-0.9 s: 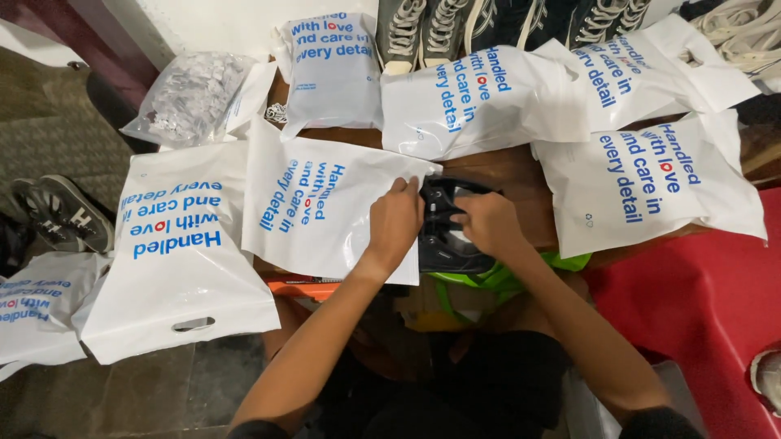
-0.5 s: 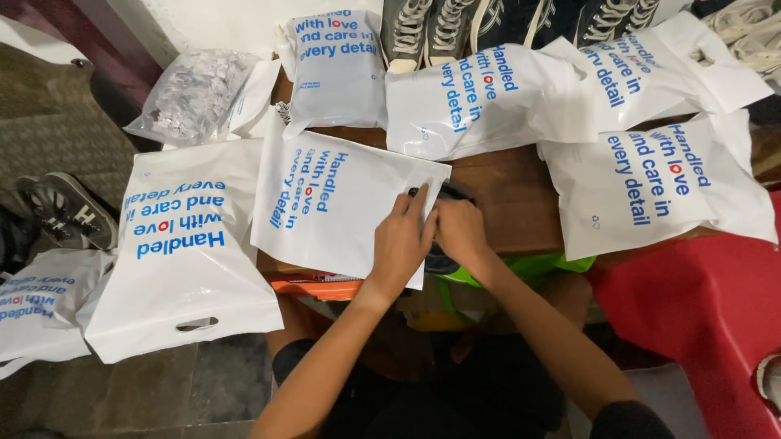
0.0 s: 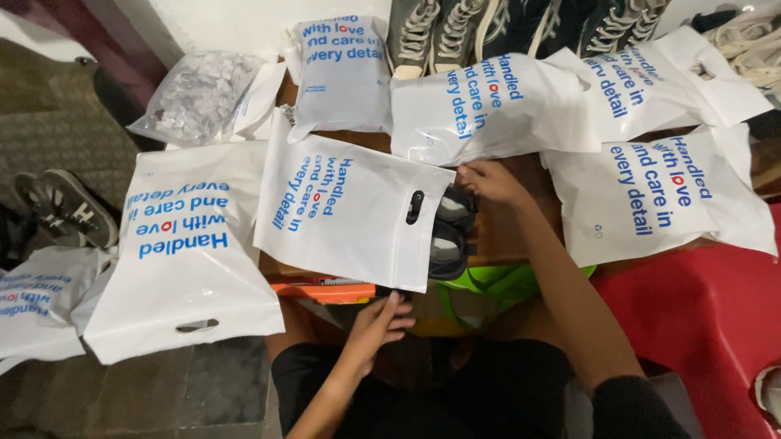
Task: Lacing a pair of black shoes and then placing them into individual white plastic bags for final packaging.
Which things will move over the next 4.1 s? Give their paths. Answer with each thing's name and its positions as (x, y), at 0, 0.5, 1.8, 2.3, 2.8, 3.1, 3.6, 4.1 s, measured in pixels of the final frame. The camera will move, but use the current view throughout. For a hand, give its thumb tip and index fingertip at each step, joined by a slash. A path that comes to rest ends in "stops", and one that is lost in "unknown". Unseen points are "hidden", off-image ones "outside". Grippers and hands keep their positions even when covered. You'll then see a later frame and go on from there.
white plastic bag with blue lettering: (351, 210) (356, 206) (339, 189) (305, 139) (298, 111) (382, 191) (440, 225) (447, 226)
pair of black shoes: (449, 230) (449, 230) (342, 173) hidden hidden hidden hidden hidden
left hand: (394, 291)/(406, 298) (400, 276)/(409, 288) (241, 210)/(244, 218) (147, 123)/(130, 133) (171, 147)/(191, 175) (410, 264)/(415, 303) (546, 292)/(549, 308) (514, 151)/(516, 138)
right hand: (459, 168)/(456, 175) (448, 176)/(450, 179) (457, 119)/(444, 110) outside unknown

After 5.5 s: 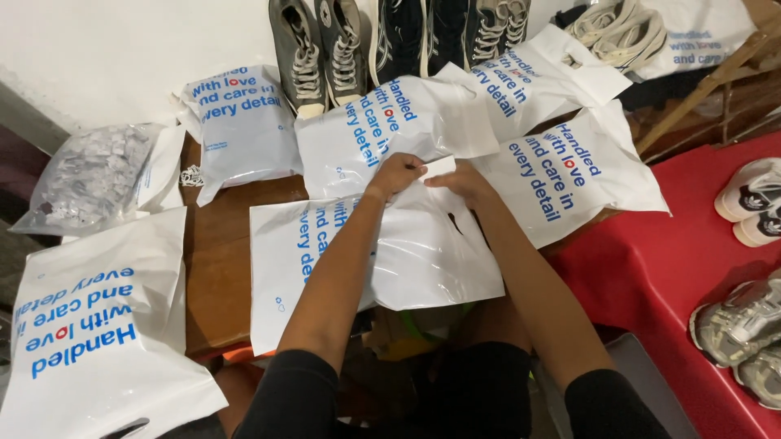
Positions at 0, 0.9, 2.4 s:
left hand: (428, 168)/(427, 168) (416, 174)/(406, 165) (413, 165)/(404, 157)
right hand: (419, 180)/(433, 163) (418, 193)/(430, 171) (470, 284)/(469, 265)

